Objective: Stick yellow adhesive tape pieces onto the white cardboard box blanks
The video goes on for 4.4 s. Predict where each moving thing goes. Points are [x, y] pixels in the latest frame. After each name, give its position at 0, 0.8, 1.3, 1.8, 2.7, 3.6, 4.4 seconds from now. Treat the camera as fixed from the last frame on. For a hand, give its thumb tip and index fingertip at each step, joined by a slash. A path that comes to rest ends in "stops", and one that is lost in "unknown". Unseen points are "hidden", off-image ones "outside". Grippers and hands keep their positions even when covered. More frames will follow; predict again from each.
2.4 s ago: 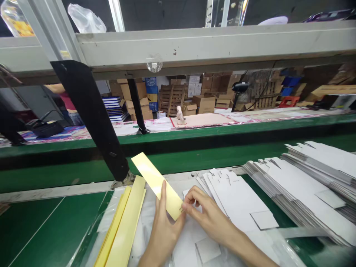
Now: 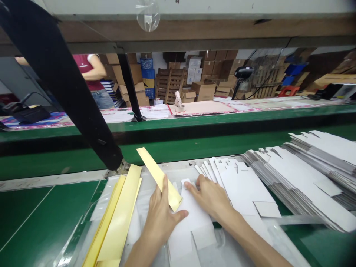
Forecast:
narrow yellow backing strip: [160, 179] [155, 179] [153, 178] [138, 172] [151, 176] [159, 176] [161, 176]
white cardboard box blank: [190, 224] [240, 200] stops
white cardboard box blank: hidden [320, 180] [305, 171] [186, 216] [187, 229] [189, 229] [190, 229]
left hand: [183, 208]/[164, 175] [156, 183]/[157, 171] [154, 182]/[155, 170] [144, 184]/[141, 166] [177, 198]/[158, 174] [184, 212]/[165, 175] [184, 212]/[165, 174]
right hand: [190, 182]/[196, 182] [261, 156]/[259, 160] [312, 175]/[309, 181] [173, 226]/[171, 239] [184, 188]/[186, 200] [191, 189]/[194, 196] [188, 191]/[197, 188]

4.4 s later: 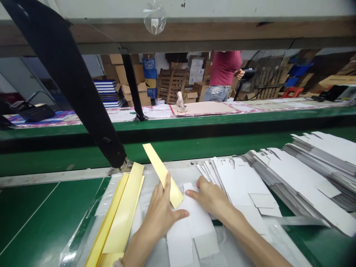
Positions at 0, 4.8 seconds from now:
stack of white box blanks: [298, 188] [308, 185]
left hand: [185, 210]/[168, 173] [294, 183]/[291, 184]

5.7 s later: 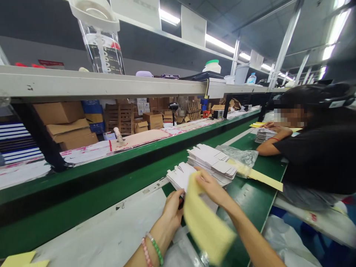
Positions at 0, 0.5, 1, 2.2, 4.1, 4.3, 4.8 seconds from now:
stack of white box blanks: [184, 180] [191, 198] [176, 209] outside outside stops
yellow sheet of printed stickers: [209, 176] [171, 181] [169, 167] [145, 187] [75, 262] [34, 237] [39, 224]
left hand: [180, 188]/[181, 188] [184, 183]/[187, 184] [171, 193]/[166, 186] outside/[42, 260] outside outside/[60, 233] [28, 236]/[56, 214]

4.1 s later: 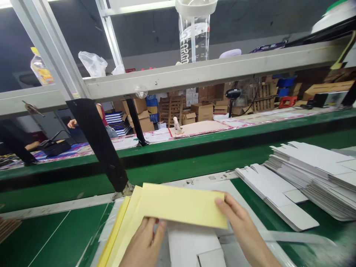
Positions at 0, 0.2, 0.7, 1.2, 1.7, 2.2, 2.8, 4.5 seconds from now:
yellow sheet of printed stickers: [184, 205] [178, 178] [170, 172] [179, 204] [192, 198] [179, 193] [187, 201] [187, 205]
left hand: [168, 224]/[169, 216] [163, 186]/[183, 183] [170, 177]/[175, 169] [172, 190]/[171, 178] [166, 202]/[170, 184] [172, 195]/[171, 170] [175, 196]/[172, 184] [174, 200]/[174, 202]
right hand: [218, 196]/[210, 191] [207, 183]/[198, 179] [200, 165]/[193, 155] [192, 197]/[185, 194] [198, 188]/[186, 174] [178, 198]/[171, 181] [177, 199]/[177, 205] [182, 199]/[179, 201]

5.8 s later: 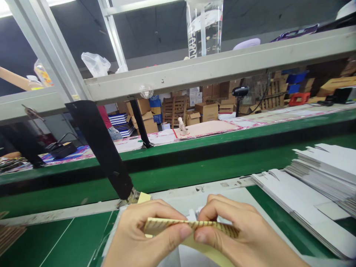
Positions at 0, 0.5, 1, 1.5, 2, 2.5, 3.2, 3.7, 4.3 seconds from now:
yellow sheet of printed stickers: [197, 230] [197, 231] [187, 225] [189, 224] [181, 220] [176, 209] [177, 209] [167, 203] [169, 196]
left hand: [190, 225]/[188, 232] [184, 221]/[178, 205] [197, 216]/[194, 217] [197, 213]/[191, 213] [182, 200]/[174, 201] [180, 196]/[179, 199] [195, 209]/[193, 210] [177, 195]/[174, 195] [188, 202]/[191, 199]
right hand: [197, 230]/[205, 239] [201, 233]/[201, 227] [202, 218]/[206, 232] [204, 222]/[196, 221] [201, 216]/[202, 227] [195, 224]/[207, 230] [197, 211]/[198, 219] [196, 215]/[197, 216] [196, 213]/[191, 211]

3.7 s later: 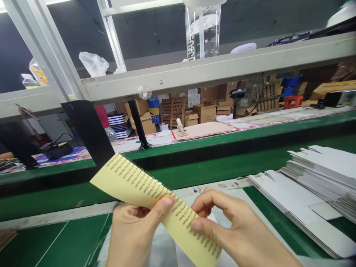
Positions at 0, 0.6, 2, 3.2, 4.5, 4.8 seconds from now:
yellow sheet of printed stickers: [164, 205] [166, 198] [156, 195] [136, 191] [124, 196] [123, 194]
left hand: [174, 197]/[171, 197] [185, 204]/[189, 200] [190, 209]/[192, 208] [168, 198]/[167, 196] [190, 214]/[180, 212] [194, 220]/[185, 225]
right hand: [193, 218]/[195, 218] [193, 215]/[188, 213] [195, 219]/[199, 220] [195, 208]/[200, 229] [195, 220]/[200, 224] [195, 230]/[203, 229]

